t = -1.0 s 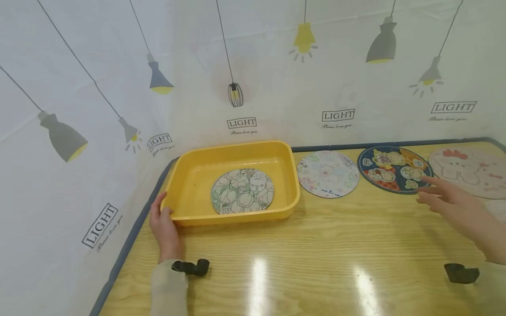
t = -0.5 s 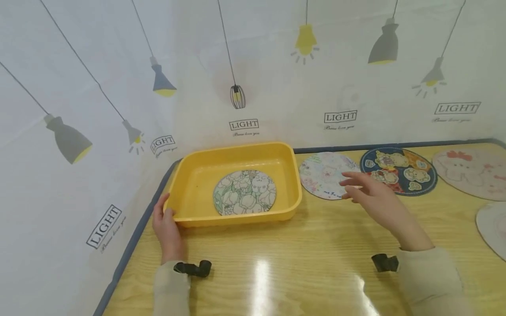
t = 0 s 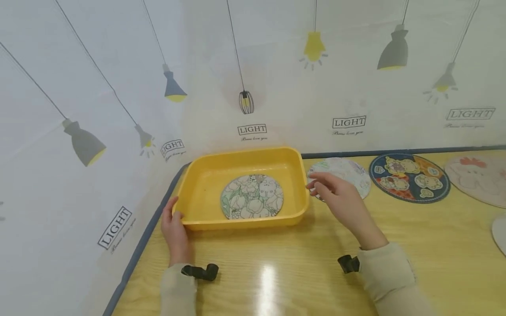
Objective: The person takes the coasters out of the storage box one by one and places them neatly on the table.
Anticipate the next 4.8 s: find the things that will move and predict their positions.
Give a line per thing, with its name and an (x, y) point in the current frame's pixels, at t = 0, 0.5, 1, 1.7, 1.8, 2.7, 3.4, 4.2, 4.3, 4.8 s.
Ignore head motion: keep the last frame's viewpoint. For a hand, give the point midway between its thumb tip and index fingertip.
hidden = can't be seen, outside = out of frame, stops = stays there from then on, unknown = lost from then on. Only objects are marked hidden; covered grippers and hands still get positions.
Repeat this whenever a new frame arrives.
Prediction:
green floral round coaster: (252, 197) (252, 197) (252, 197) (251, 197) (251, 197) (248, 197) (245, 197) (239, 196) stops
right hand: (308, 178) (273, 186) (268, 187) (266, 198) (265, 199) (266, 199) (264, 197) (257, 201) stops

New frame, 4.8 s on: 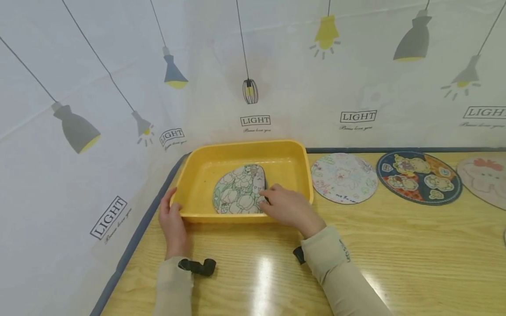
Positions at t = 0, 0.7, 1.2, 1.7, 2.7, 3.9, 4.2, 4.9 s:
green floral round coaster: (240, 190) (241, 192) (239, 192) (239, 192) (240, 192) (250, 191) stops
right hand: (260, 197) (261, 202) (267, 208) (267, 209) (263, 199) (265, 200) stops

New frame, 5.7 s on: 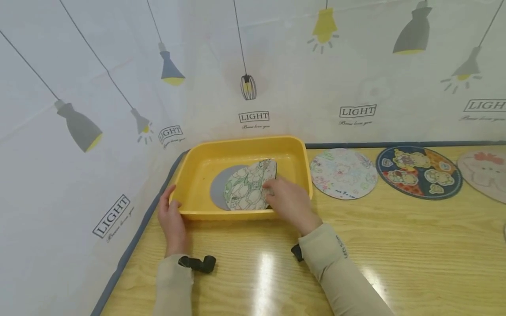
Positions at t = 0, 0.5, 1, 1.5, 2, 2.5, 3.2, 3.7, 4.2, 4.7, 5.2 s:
green floral round coaster: (251, 187) (254, 186) (252, 186) (254, 185) (255, 179) (257, 175) (258, 169) (265, 166) (283, 176) (302, 182) (320, 186)
right hand: (266, 190) (268, 182) (269, 179) (273, 175) (273, 170) (274, 168) (280, 164) (294, 165) (314, 174) (334, 182) (352, 187)

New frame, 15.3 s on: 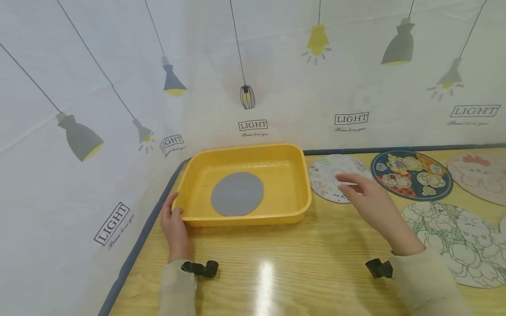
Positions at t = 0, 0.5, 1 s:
right hand: (333, 179) (301, 179) (275, 185)

